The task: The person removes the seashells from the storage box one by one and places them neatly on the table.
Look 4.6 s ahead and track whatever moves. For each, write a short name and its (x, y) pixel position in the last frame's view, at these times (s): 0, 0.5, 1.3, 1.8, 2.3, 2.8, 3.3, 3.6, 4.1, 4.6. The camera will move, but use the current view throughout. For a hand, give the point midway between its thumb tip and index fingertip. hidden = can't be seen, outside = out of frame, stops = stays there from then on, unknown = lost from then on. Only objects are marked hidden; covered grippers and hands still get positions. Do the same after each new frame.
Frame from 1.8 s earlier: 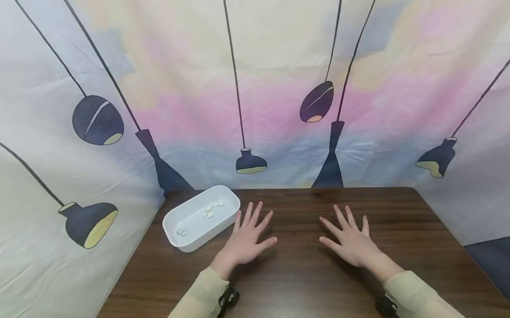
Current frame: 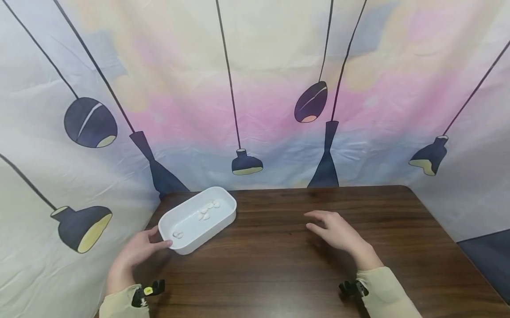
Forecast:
white plastic storage box: (198, 220) (200, 219) (228, 220) (252, 221) (258, 221) stops
small white seashell: (206, 216) (206, 216) (206, 216) (206, 216) (206, 216) (206, 216) (267, 221) stops
left hand: (155, 234) (164, 234) (187, 230) (213, 225) (220, 224) stops
right hand: (299, 221) (300, 220) (300, 221) (295, 217) (269, 214) (265, 219) (263, 221) stops

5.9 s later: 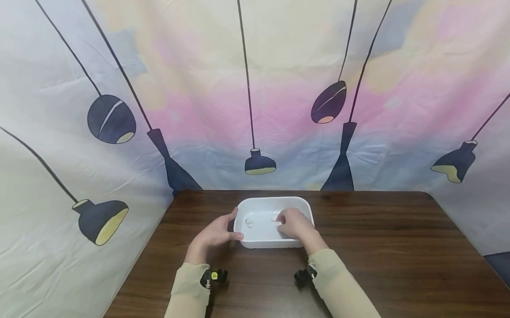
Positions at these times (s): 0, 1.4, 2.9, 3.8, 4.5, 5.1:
small white seashell: (279, 223) (281, 215) (323, 220) (328, 229) stops
right hand: (272, 226) (275, 217) (318, 222) (322, 233) stops

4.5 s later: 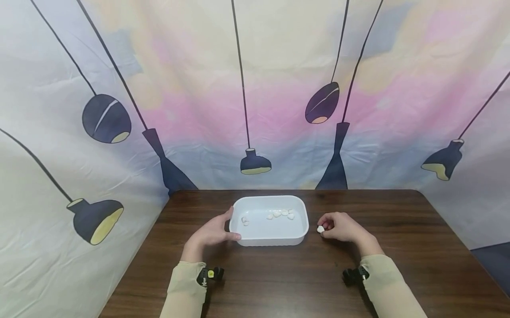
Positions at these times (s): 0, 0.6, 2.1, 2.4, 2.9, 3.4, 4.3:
right hand: (315, 233) (315, 233) (317, 232) (317, 232) (317, 232) (317, 225) (270, 215)

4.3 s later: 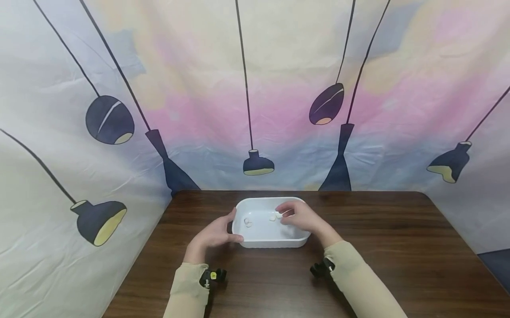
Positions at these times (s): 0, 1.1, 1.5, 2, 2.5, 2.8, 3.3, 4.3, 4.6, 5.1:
small white seashell: (278, 215) (278, 215) (277, 217) (278, 218) (277, 220) (277, 221) (277, 221) (281, 211) (283, 210) (295, 211)
right hand: (273, 217) (272, 218) (272, 218) (273, 220) (271, 223) (271, 223) (271, 223) (274, 213) (276, 212) (287, 214)

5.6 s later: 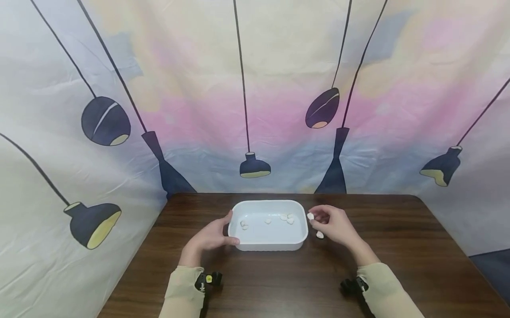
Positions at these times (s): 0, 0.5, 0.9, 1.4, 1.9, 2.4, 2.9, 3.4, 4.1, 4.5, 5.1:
small white seashell: (311, 216) (328, 228) (329, 234) stops
right hand: (304, 219) (322, 231) (323, 237) (322, 238) (322, 238) (322, 238) (324, 234) (328, 230) (321, 218) (294, 219) (279, 222)

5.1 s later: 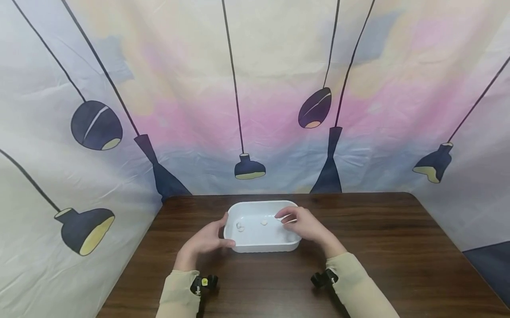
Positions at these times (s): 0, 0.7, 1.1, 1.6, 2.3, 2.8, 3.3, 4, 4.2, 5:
right hand: (275, 223) (272, 225) (270, 222) (268, 217) (262, 220) (265, 217) (262, 217) (263, 218) stops

